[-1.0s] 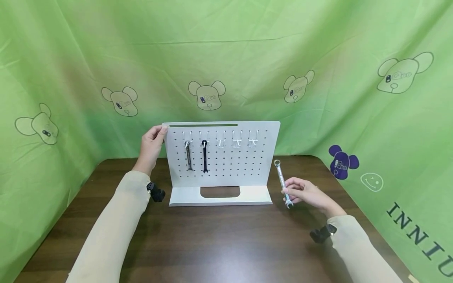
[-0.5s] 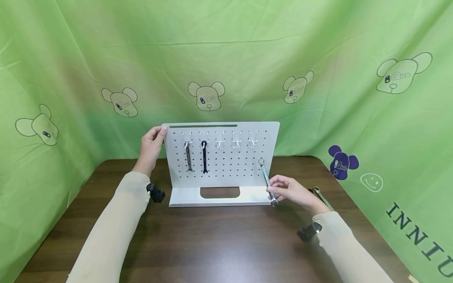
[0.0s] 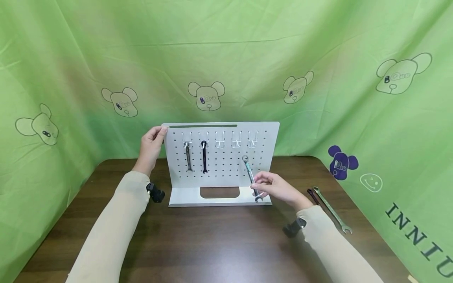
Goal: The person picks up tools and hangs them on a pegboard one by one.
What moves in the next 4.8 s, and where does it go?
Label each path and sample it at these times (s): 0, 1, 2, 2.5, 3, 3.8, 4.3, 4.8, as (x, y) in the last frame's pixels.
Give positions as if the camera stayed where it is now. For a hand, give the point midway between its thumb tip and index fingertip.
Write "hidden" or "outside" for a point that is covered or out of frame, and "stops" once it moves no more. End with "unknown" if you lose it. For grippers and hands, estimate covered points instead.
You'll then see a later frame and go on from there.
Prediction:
medium silver wrench: (252, 178) (230, 172) (227, 168) (224, 166) (219, 158) stops
right hand: (264, 185) (243, 178) (239, 174) (236, 173) (238, 172) (243, 172) (255, 177) (275, 184)

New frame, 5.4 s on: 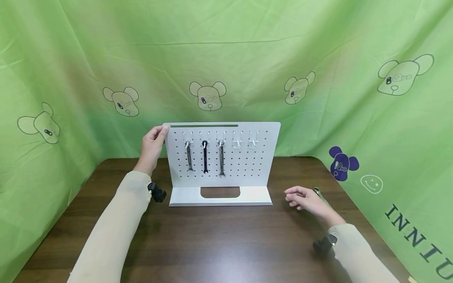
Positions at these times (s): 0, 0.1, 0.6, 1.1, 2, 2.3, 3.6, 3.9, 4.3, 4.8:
right hand: (298, 194) (303, 195) (326, 198) (337, 203) (330, 207) (328, 209) (328, 210) (331, 209) (332, 209) (328, 206)

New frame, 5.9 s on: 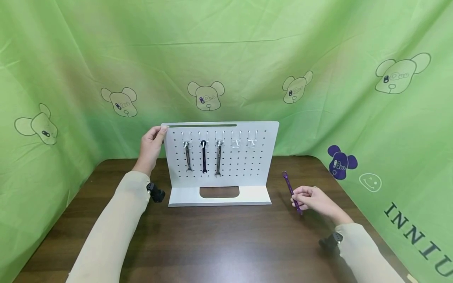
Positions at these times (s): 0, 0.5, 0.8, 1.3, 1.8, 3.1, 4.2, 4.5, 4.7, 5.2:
purple wrench: (292, 193) (280, 190) (272, 187) (261, 181) (251, 174) (243, 165) (236, 158) stops
right hand: (304, 197) (292, 195) (284, 193) (273, 186) (263, 179) (255, 171) (255, 167) (255, 167) (256, 168) (262, 171)

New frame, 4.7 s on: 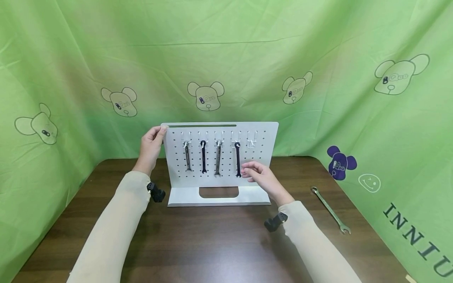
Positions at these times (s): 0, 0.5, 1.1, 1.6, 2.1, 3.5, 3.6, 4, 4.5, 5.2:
right hand: (255, 168) (262, 171) (280, 178) (301, 182) (320, 188) (342, 205) (342, 206) (342, 208) (341, 208) (338, 211)

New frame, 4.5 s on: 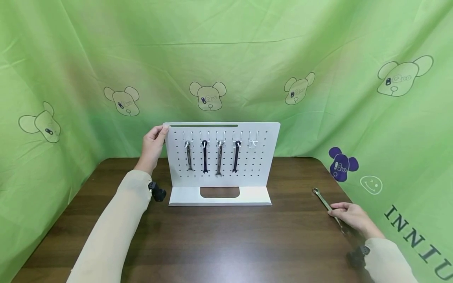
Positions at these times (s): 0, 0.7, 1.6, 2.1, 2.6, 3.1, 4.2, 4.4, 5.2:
large silver wrench: (330, 211) (328, 211) (329, 209) (327, 209) (326, 211) (324, 208) (295, 196) (289, 192) (270, 180)
right hand: (343, 209) (340, 213) (340, 213) (337, 210) (335, 212) (333, 208) (308, 198) (301, 195) (282, 183)

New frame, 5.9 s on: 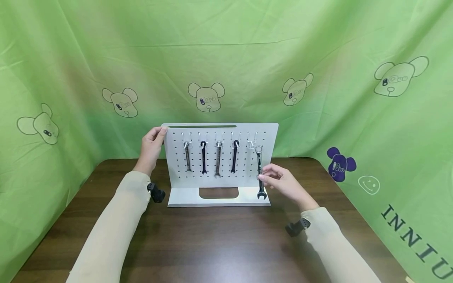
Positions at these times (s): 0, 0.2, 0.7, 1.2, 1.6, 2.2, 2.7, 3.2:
large silver wrench: (260, 173) (258, 171) (255, 170) (254, 168) (251, 165) (249, 162) stops
right hand: (272, 174) (271, 173) (268, 172) (265, 172) (261, 169) (265, 167) (271, 173) (278, 177)

